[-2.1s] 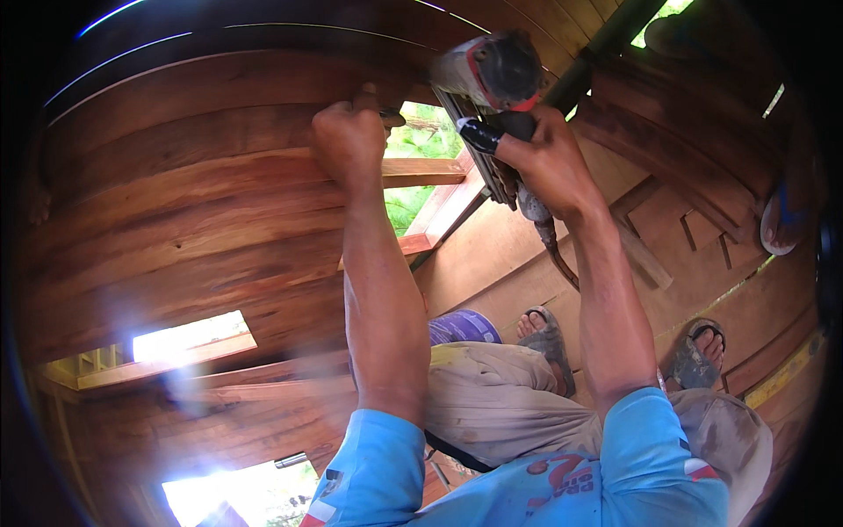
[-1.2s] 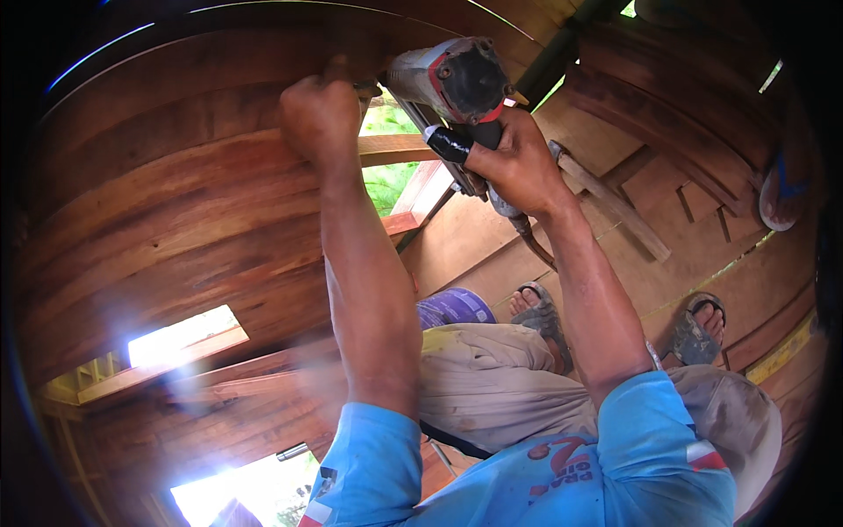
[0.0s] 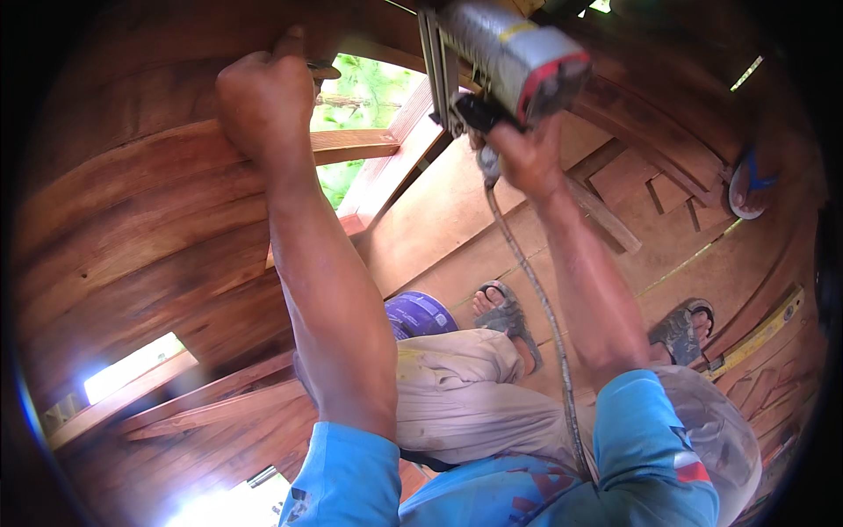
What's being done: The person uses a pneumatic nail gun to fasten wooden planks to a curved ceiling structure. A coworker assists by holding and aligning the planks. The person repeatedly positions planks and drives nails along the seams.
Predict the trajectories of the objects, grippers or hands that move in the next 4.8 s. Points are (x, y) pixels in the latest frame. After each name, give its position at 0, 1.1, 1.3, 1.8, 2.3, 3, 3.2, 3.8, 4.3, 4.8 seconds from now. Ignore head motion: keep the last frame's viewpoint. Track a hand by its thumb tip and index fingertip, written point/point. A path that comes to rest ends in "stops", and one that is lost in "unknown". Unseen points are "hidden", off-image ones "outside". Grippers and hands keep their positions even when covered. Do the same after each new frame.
pneumatic nail gun with air hose: (498, 72) (453, 79) (427, 76) (440, 93) (409, 102) (408, 101) (409, 100) (421, 93) (461, 108) (503, 98)
orange-handled scraper: (320, 70) (313, 72) (314, 72) (313, 73) (315, 72) (314, 71) (314, 72) (315, 69) (323, 70) (257, 75)
left hand: (296, 36)/(289, 70) (287, 34)/(288, 72) (286, 35)/(284, 72) (288, 35)/(281, 71) (289, 36)/(286, 74) (292, 33)/(286, 68) (294, 31)/(290, 67) (291, 33)/(283, 69) (296, 41)/(302, 72) (358, 66)/(364, 87)
right hand: (469, 110)/(472, 86) (415, 99)/(410, 104) (400, 104)/(396, 112) (409, 136)/(410, 118) (399, 162)/(390, 132) (391, 156)/(387, 125) (394, 154)/(389, 119) (407, 149)/(411, 123) (446, 155)/(449, 145) (490, 139)/(492, 114)

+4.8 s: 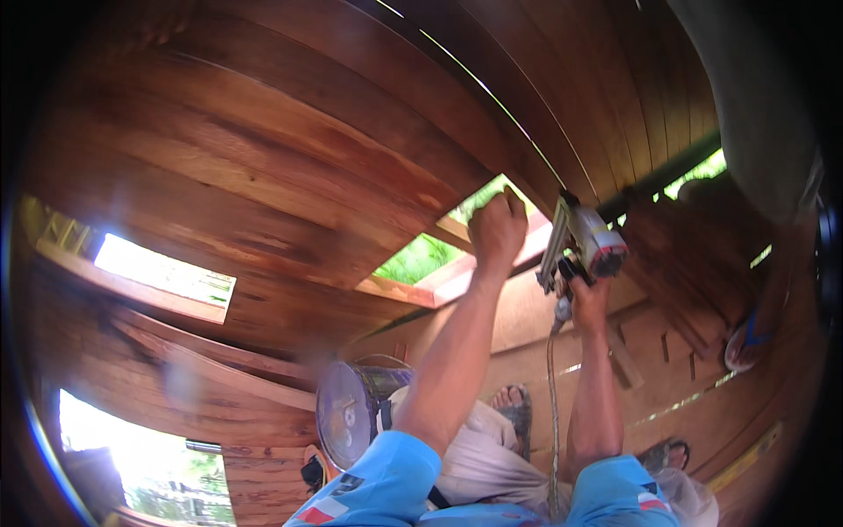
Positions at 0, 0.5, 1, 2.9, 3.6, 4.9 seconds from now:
pneumatic nail gun with air hose: (582, 245) (586, 244) (555, 233) (542, 203) (542, 198) (538, 193)
orange-handled scraper: (457, 160) (418, 138) (423, 117) (398, 103) (394, 102) (392, 97)
left hand: (510, 189)/(504, 203) (429, 129)/(432, 140) (444, 110)/(427, 117) (414, 91)/(411, 107) (408, 87)/(398, 93) (410, 83)/(410, 100)
right hand: (564, 269)/(571, 254) (567, 267)/(571, 243) (539, 262)/(539, 234) (525, 238)/(527, 200) (522, 235)/(525, 201) (522, 233)/(527, 217)

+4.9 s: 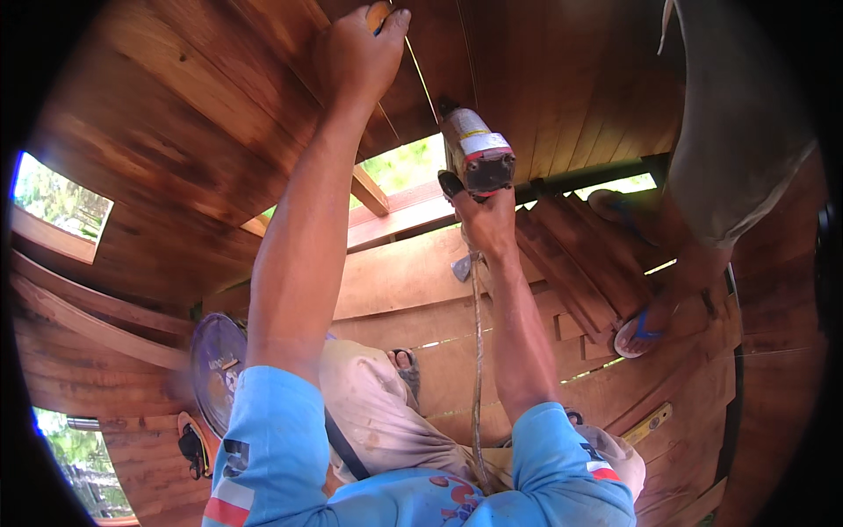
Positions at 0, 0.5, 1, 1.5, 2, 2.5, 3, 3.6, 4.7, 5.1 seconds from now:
pneumatic nail gun with air hose: (477, 155) (533, 181) (571, 55) hidden hidden hidden hidden outside hidden hidden
orange-handled scraper: (379, 17) (366, 57) hidden hidden hidden hidden hidden hidden hidden hidden
left hand: (407, 11)/(393, 28) (389, 47)/(390, 50) unknown
right hand: (451, 189)/(458, 175) (519, 214)/(528, 184) (520, 93)/(522, 72) unknown

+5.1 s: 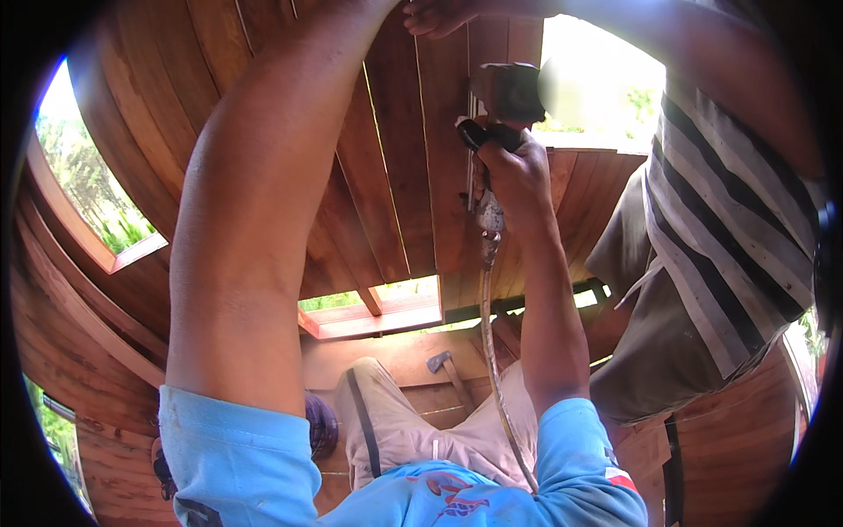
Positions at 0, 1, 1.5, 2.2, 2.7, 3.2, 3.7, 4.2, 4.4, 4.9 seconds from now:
pneumatic nail gun with air hose: (503, 111) (515, 67) (493, 41) (498, 41) (487, 44) (524, 86) (492, 144) (489, 156) (484, 155) (479, 161)
right hand: (481, 134)/(478, 138) (493, 82)/(494, 94) (481, 68)/(476, 81) (481, 67)/(468, 64) (461, 69)/(460, 80) (504, 109)/(496, 107) (484, 180)/(470, 157) (479, 193)/(464, 168) (479, 195)/(464, 170) (458, 190)/(462, 201)

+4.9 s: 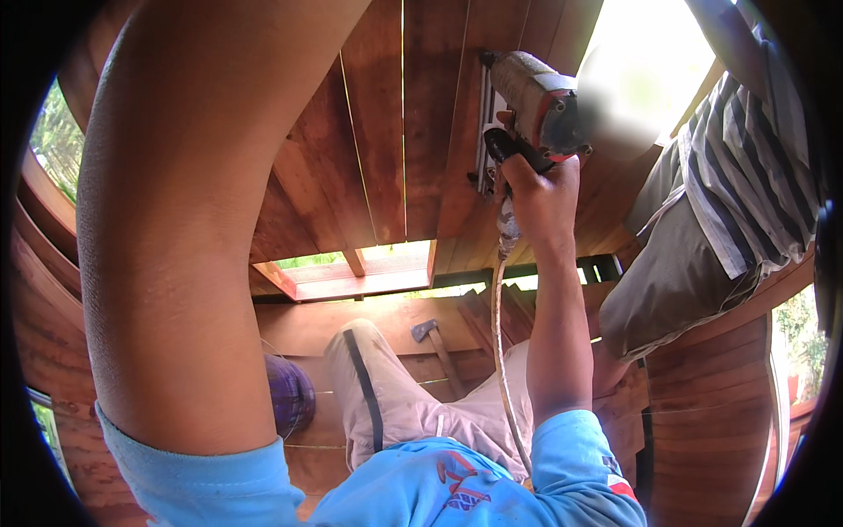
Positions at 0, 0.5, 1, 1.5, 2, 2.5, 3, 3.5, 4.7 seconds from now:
pneumatic nail gun with air hose: (529, 113) (533, 149) (506, 301) (492, 301) (494, 299) (581, 272) (657, 322) (702, 314) hidden
left hand: outside outside outside outside outside (446, 25)/(434, 23) unknown
right hand: (500, 142)/(500, 156) (516, 191)/(506, 169) (489, 322)/(487, 312) (480, 324)/(477, 311) (480, 318)/(475, 308) (565, 305)/(551, 300) (655, 375)/(644, 380) (700, 374)/(688, 380) unknown

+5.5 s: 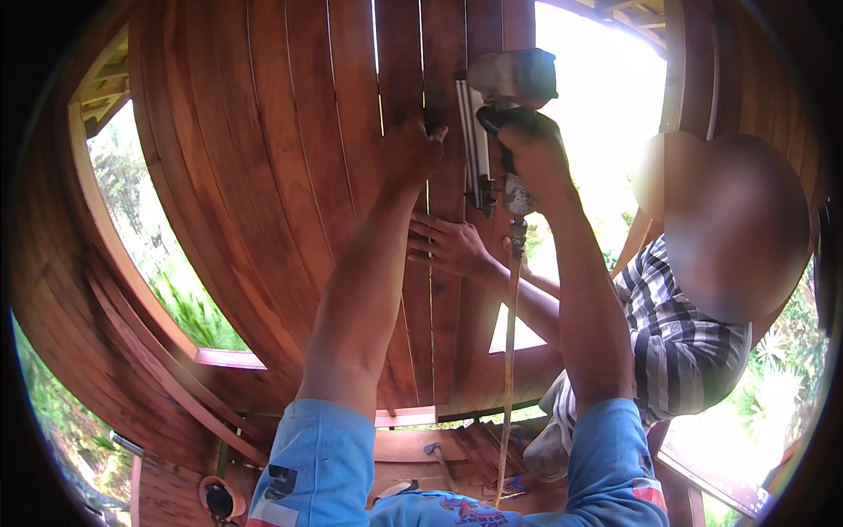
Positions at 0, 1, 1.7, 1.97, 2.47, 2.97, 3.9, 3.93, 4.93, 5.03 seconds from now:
pneumatic nail gun with air hose: (506, 100) (499, 93) (502, 90) (505, 89) (517, 92) (509, 87) (508, 84) (508, 84) (549, 108) (566, 133)
left hand: (442, 128)/(419, 117) (462, 118)/(445, 109) (466, 120)/(453, 103) (469, 117)/(454, 105) (474, 110)/(456, 100) (470, 110)/(456, 102) (468, 112)/(458, 105) (469, 111)/(458, 105) (473, 105)/(458, 106) (471, 103)/(458, 110)
right hand: (495, 124)/(494, 137) (491, 114)/(491, 124) (497, 110)/(496, 121) (498, 110)/(498, 121) (512, 113)/(503, 113) (504, 107)/(500, 114) (500, 102)/(502, 112) (499, 102)/(501, 112) (543, 129)/(535, 128) (561, 159)/(546, 146)

